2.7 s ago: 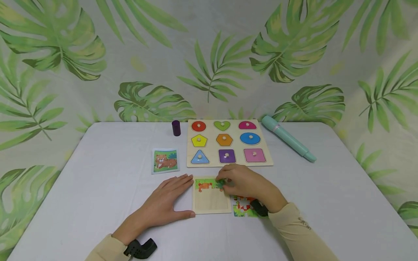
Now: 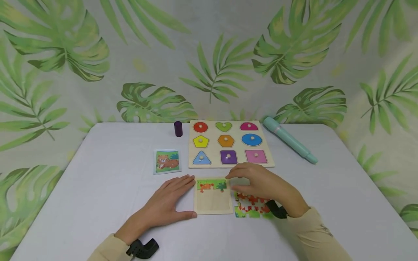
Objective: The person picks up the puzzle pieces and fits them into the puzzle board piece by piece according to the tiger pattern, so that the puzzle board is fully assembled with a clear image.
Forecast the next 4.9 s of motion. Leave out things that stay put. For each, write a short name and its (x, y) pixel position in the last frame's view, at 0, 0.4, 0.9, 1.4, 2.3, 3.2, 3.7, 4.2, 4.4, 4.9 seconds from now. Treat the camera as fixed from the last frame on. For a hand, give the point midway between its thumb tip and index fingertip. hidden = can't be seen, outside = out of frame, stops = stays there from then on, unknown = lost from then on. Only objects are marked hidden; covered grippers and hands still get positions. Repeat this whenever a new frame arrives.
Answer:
tiger face puzzle piece: (241, 197) (241, 197) (241, 197) (241, 197) (241, 196) (240, 196) (239, 195) (237, 192) stops
right hand: (231, 184) (235, 187) (241, 192) (240, 195) (241, 197) (240, 196) (239, 195) (237, 192) stops

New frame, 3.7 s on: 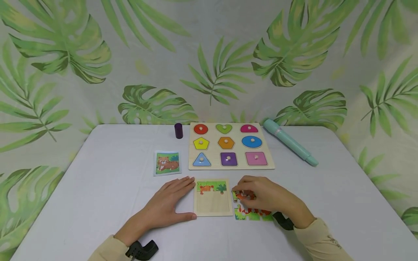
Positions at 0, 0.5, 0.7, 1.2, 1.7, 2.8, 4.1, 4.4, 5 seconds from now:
tiger face puzzle piece: (239, 196) (236, 193) (237, 193) (235, 191) (230, 188) (210, 189) (204, 195) stops
right hand: (239, 197) (237, 194) (237, 194) (235, 192) (230, 189) (211, 190) (205, 196) stops

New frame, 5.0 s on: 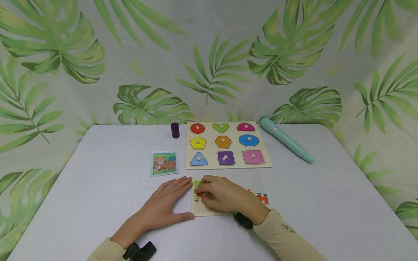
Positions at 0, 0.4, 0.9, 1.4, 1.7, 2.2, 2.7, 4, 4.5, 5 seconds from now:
right hand: (201, 196) (201, 196) (202, 196) (203, 193) (207, 191) (222, 190) (231, 187) (250, 194) (251, 196) (251, 198)

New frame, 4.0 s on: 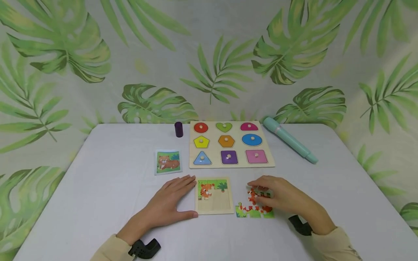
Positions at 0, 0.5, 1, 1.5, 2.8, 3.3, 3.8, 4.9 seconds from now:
orange tiger chest puzzle piece: (253, 196) (253, 196) (254, 197) (254, 198) (253, 197) (253, 197) (252, 196) (245, 190)

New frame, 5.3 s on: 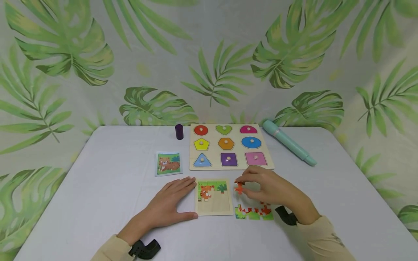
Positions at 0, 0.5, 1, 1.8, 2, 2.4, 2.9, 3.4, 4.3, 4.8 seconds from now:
orange tiger chest puzzle piece: (240, 188) (234, 187) (228, 188) (219, 193) (218, 194) (215, 196) stops
right hand: (241, 187) (236, 186) (230, 187) (222, 192) (220, 193) (217, 194) (216, 195) (216, 197) (216, 195) (221, 193)

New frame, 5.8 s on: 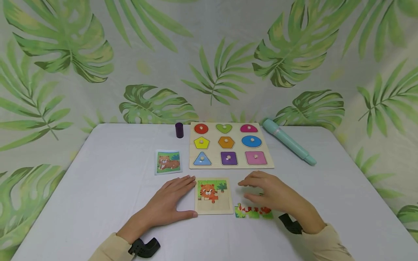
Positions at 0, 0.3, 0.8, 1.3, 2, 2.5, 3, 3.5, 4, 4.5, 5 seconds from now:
right hand: (244, 192) (250, 191) (259, 193) (265, 197) (268, 198) (267, 198) (267, 198) (267, 197) (268, 197) (269, 195) (266, 192)

